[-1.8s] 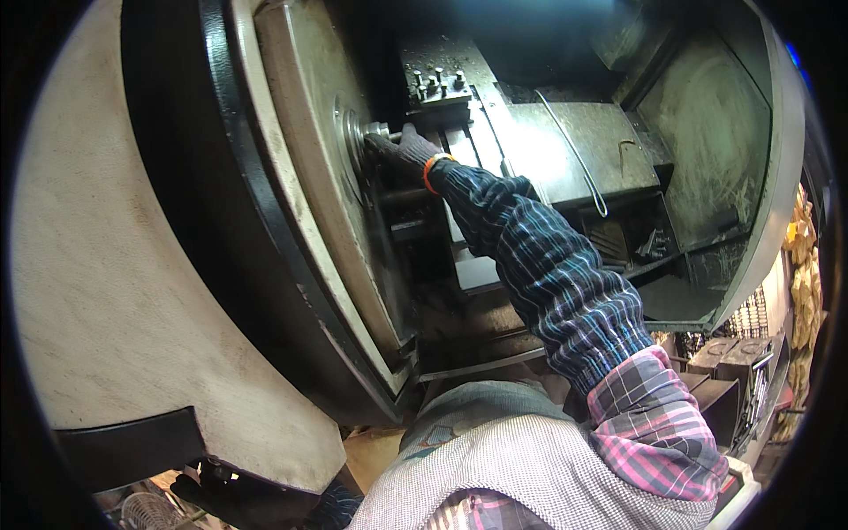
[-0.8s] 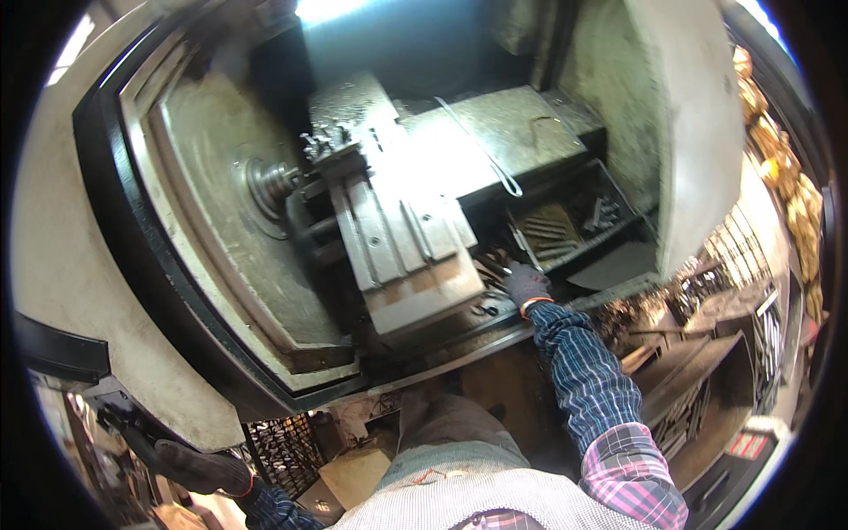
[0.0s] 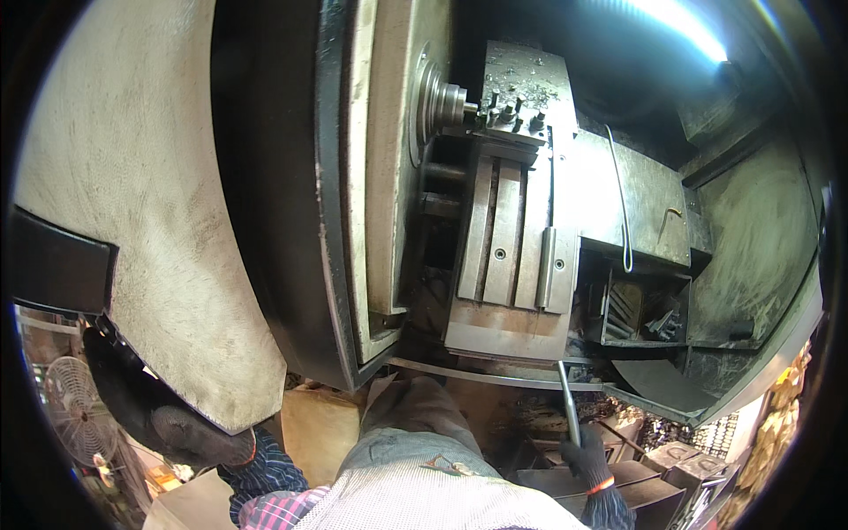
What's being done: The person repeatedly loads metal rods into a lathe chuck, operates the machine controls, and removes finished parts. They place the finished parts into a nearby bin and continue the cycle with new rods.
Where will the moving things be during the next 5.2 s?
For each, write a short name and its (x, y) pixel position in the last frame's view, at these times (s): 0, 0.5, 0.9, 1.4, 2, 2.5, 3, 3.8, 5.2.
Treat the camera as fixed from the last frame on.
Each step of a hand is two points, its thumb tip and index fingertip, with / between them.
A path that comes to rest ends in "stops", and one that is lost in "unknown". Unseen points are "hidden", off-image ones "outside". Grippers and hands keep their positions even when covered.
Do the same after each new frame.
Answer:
long metal chip rake: (570, 408) hidden hidden hidden (590, 446) (578, 378) (535, 377) (566, 327) (566, 327)
left hand: (156, 425)/(95, 336) (164, 421)/(103, 361) (156, 426)/(104, 381) unknown
right hand: (563, 439)/(568, 441) (492, 364)/(501, 359) (515, 364)/(522, 364) (512, 349)/(515, 345) outside (558, 459)/(569, 457) (509, 449)/(514, 441) (576, 447)/(570, 444) outside

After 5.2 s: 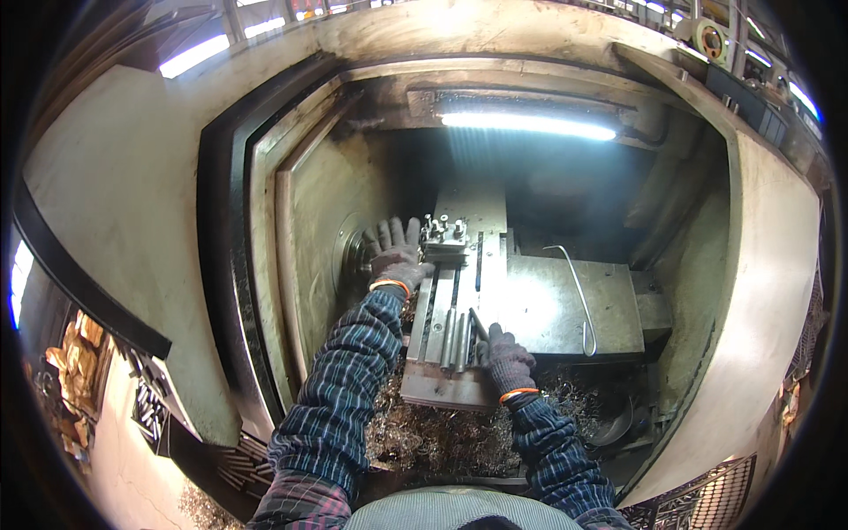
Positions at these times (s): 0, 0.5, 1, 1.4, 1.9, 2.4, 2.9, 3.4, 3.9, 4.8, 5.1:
short steel rod: (478, 325) (497, 342) (525, 367) (525, 370) (435, 285) (419, 259) hidden hidden hidden hidden hidden
short steel rod: hidden (392, 263) (392, 263) (394, 261) (227, 391) (145, 401) (143, 402) (175, 480) outside hidden hidden
left hand: (429, 263)/(410, 218) (519, 330)/(512, 277) (386, 257)/(377, 248) (461, 273)/(458, 258) (276, 393)/(263, 350) (155, 388)/(139, 367) (173, 374)/(149, 363) (200, 362)/(174, 356) (236, 508)/(218, 492) unknown
right hand: (478, 345)/(496, 336) (486, 341)/(499, 331) (523, 391)/(520, 368) (527, 397)/(527, 372) (460, 287)/(465, 276) (432, 252)/(429, 256) (403, 249)/(390, 231) (393, 227)/(383, 209) (269, 389)/(231, 360) unknown

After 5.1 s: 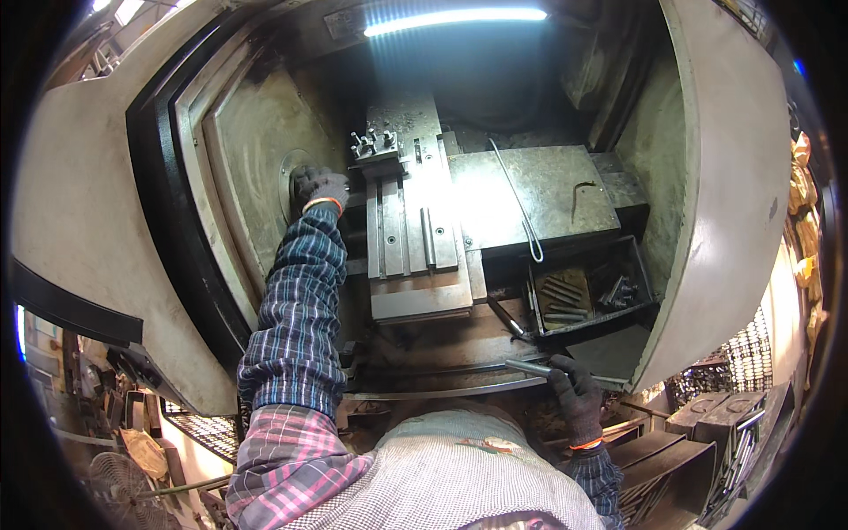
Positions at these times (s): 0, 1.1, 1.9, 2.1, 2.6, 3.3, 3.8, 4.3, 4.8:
short steel rod: (530, 368) (384, 208) (337, 193) (346, 197) (337, 193) (334, 174) stops
blue curled metal shaving: hidden hidden hidden hidden hidden hidden (394, 357) (474, 386) (543, 405)
left hand: (347, 194)/(345, 182) (159, 429)/(133, 386) (205, 369)/(180, 357) (203, 368)/(178, 355) (167, 400)/(136, 390) (438, 321)/(402, 269) (380, 405)/(368, 368) (382, 411)/(377, 406) (523, 410)/(526, 405)
right hand: (553, 374)/(556, 361) (419, 204)/(419, 197) (337, 200)/(351, 192) (327, 209)/(365, 193) (315, 200)/(348, 180) (395, 258)/(407, 241) (389, 275)/(405, 260) (380, 278)/(388, 228) (520, 454)/(546, 439)

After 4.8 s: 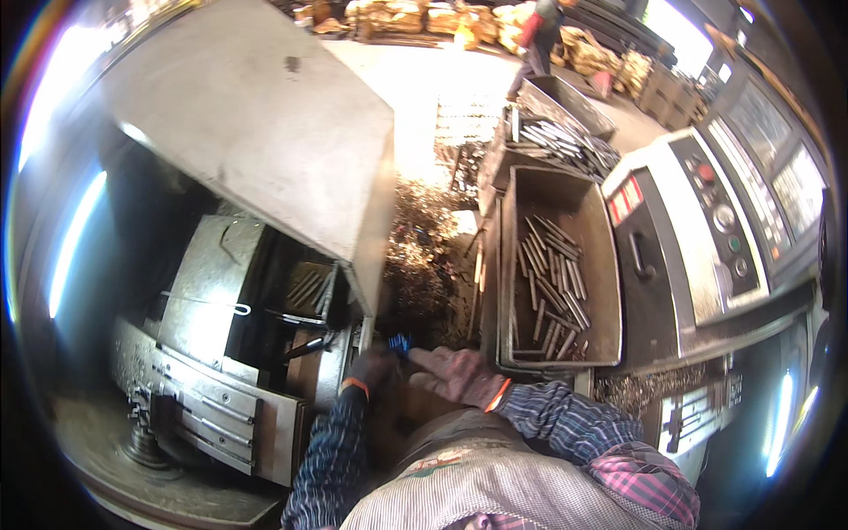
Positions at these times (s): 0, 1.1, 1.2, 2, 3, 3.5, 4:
short steel rod: hidden hidden hidden (744, 368) (726, 369) (719, 370) (750, 347)
short steel rod: hidden (539, 283) (550, 286) (726, 425) (705, 426) (706, 426) (710, 406)
left hand: (397, 365)/(394, 360) (431, 385)/(416, 372) (443, 375)/(428, 361) (653, 393)/(655, 374) (718, 370)/(718, 362) (712, 397)/(710, 397) (747, 352)/(742, 346)
right hand: (418, 383)/(415, 354) (536, 299)/(542, 295) (546, 304)/(551, 298) (716, 420)/(724, 414) (701, 424)/(703, 425) (703, 423)/(703, 426) (703, 413)/(710, 411)

